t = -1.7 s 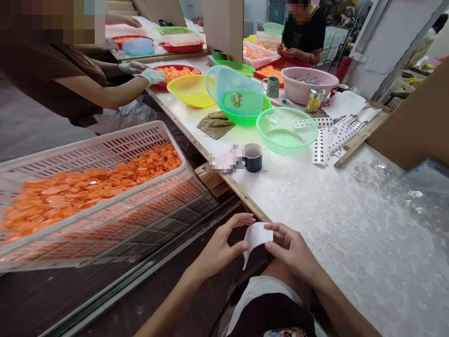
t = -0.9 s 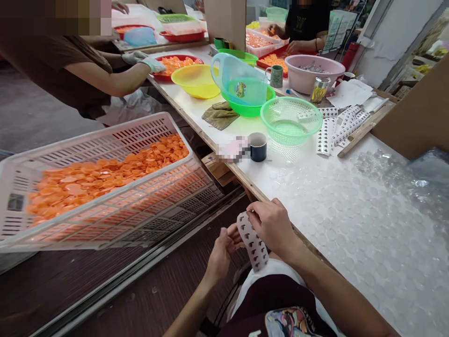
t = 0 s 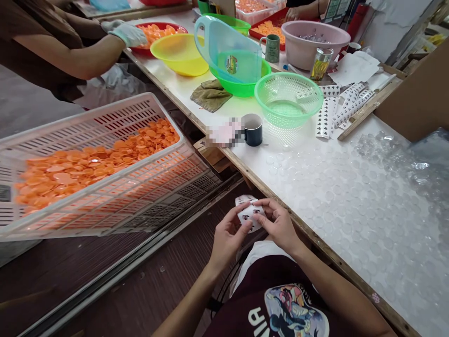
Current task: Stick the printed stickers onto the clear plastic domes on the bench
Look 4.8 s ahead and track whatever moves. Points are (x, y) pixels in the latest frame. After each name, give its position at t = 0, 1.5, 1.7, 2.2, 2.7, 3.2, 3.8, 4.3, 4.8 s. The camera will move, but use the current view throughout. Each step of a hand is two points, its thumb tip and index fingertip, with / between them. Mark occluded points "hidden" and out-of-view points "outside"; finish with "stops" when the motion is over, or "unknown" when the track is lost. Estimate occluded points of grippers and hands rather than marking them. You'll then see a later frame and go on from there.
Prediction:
white printed sticker sheet: (250, 214) (273, 213) (273, 211) (272, 214) (272, 214) (267, 208) (261, 207) (262, 209) (257, 210)
small printed sticker: hidden hidden hidden hidden hidden (276, 147) (264, 145) (281, 144) (283, 146)
left hand: (252, 219)/(245, 199) (272, 220)/(270, 207) (272, 217)/(270, 205) (270, 211)/(272, 217) (272, 211)/(272, 220) (264, 205)/(265, 214) (258, 203)/(261, 212) (256, 204)/(260, 212) (251, 199)/(257, 209)
right hand: (253, 217)/(253, 206) (279, 219)/(276, 211) (280, 217)/(278, 208) (280, 214)/(280, 212) (274, 207)/(274, 198) (277, 159)/(282, 150) (270, 160)/(266, 150) (285, 144)/(287, 146) (286, 148)/(287, 147)

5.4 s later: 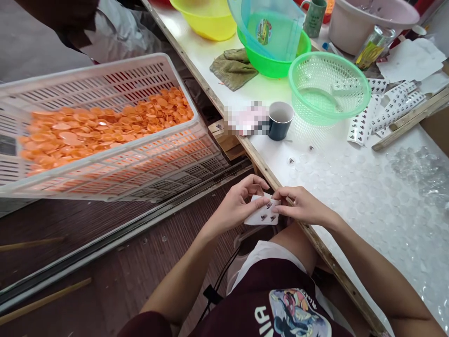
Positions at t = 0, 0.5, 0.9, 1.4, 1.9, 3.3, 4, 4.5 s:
white printed sticker sheet: (262, 212) (278, 202) (281, 208) (284, 205) (279, 205) (278, 208) (278, 212) (280, 216)
left hand: (272, 198)/(268, 191) (275, 197)/(274, 200) (280, 199)/(273, 211) (282, 198)/(281, 206) (277, 197)/(276, 207) (277, 198)/(275, 209) (280, 194)/(279, 200) (281, 194)/(278, 205)
right hand: (270, 213)/(271, 212) (284, 198)/(288, 183) (292, 195)/(292, 198) (293, 181)/(303, 168) (307, 155)/(312, 145) (300, 163)/(301, 159) (287, 197)/(287, 198) (284, 194)/(287, 179)

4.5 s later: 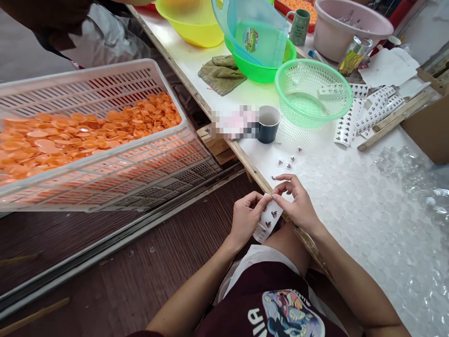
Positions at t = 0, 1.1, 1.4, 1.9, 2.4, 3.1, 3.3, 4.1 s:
left hand: (270, 197)/(267, 207) (263, 202)/(262, 209) (261, 202)/(261, 208) (262, 202)/(261, 209) (269, 201)/(270, 203) (269, 201)/(269, 210) (270, 202)/(268, 211) (266, 204)/(266, 212)
right hand: (273, 196)/(275, 181) (286, 171)/(285, 160) (284, 184)/(284, 187) (283, 183)/(283, 180) (277, 204)/(276, 204) (284, 201)/(284, 205) (281, 199)/(280, 189) (296, 175)/(304, 165)

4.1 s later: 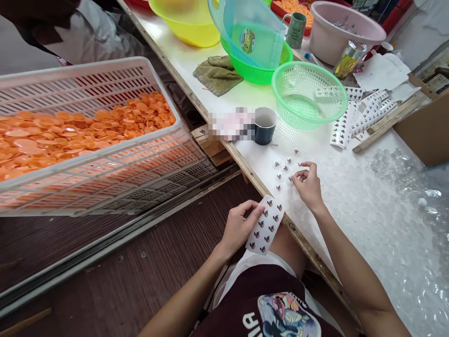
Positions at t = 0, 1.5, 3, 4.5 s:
left hand: (263, 207)/(262, 215) (269, 205)/(270, 203) (267, 206)/(267, 212) (271, 203)/(272, 205)
right hand: (293, 177)/(301, 167) (277, 203)/(278, 204) (307, 159)/(309, 146) (281, 205)/(281, 205)

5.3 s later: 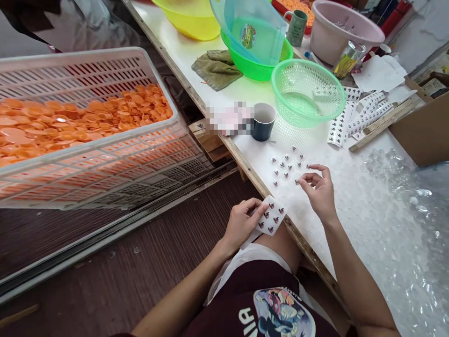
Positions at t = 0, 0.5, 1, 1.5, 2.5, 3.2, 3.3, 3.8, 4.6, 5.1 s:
left hand: (266, 206)/(267, 212) (264, 205)/(264, 212) (262, 205)/(263, 211) (263, 205)/(263, 213) (275, 209)/(272, 216) (266, 211)/(264, 218) (266, 211)/(265, 218) (264, 211)/(263, 218) (268, 212)/(266, 219) (276, 211)/(275, 217)
right hand: (299, 181)/(309, 170) (294, 183)/(293, 171) (285, 191)/(284, 193) (286, 188)/(286, 184) (281, 208)/(284, 193) (287, 200)/(290, 189) (286, 201)/(286, 190) (301, 195)/(301, 198) (287, 205)/(287, 203) (286, 214)/(284, 212)

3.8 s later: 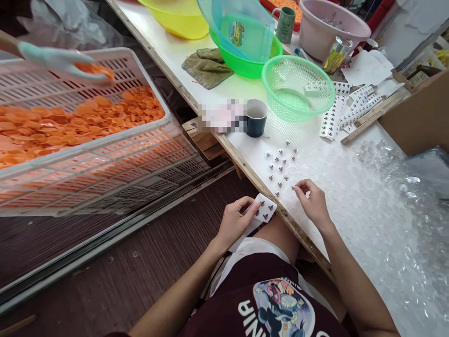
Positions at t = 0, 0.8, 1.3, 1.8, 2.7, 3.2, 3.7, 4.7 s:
white printed sticker sheet: (262, 210) (267, 210) (272, 211) (273, 211) (265, 209) (267, 208) (270, 206) (275, 211)
left hand: (259, 204)/(260, 211) (263, 204)/(262, 212) (271, 203)/(270, 209) (273, 205)/(270, 213) (262, 204)/(261, 212) (264, 204)/(262, 212) (266, 203)/(264, 211) (277, 203)/(274, 210)
right hand: (295, 187)/(295, 190) (281, 196)/(282, 195) (281, 205)/(279, 204) (277, 203)/(279, 189) (288, 202)/(283, 191) (298, 181)/(298, 183) (294, 180)/(296, 179) (280, 199)/(283, 188)

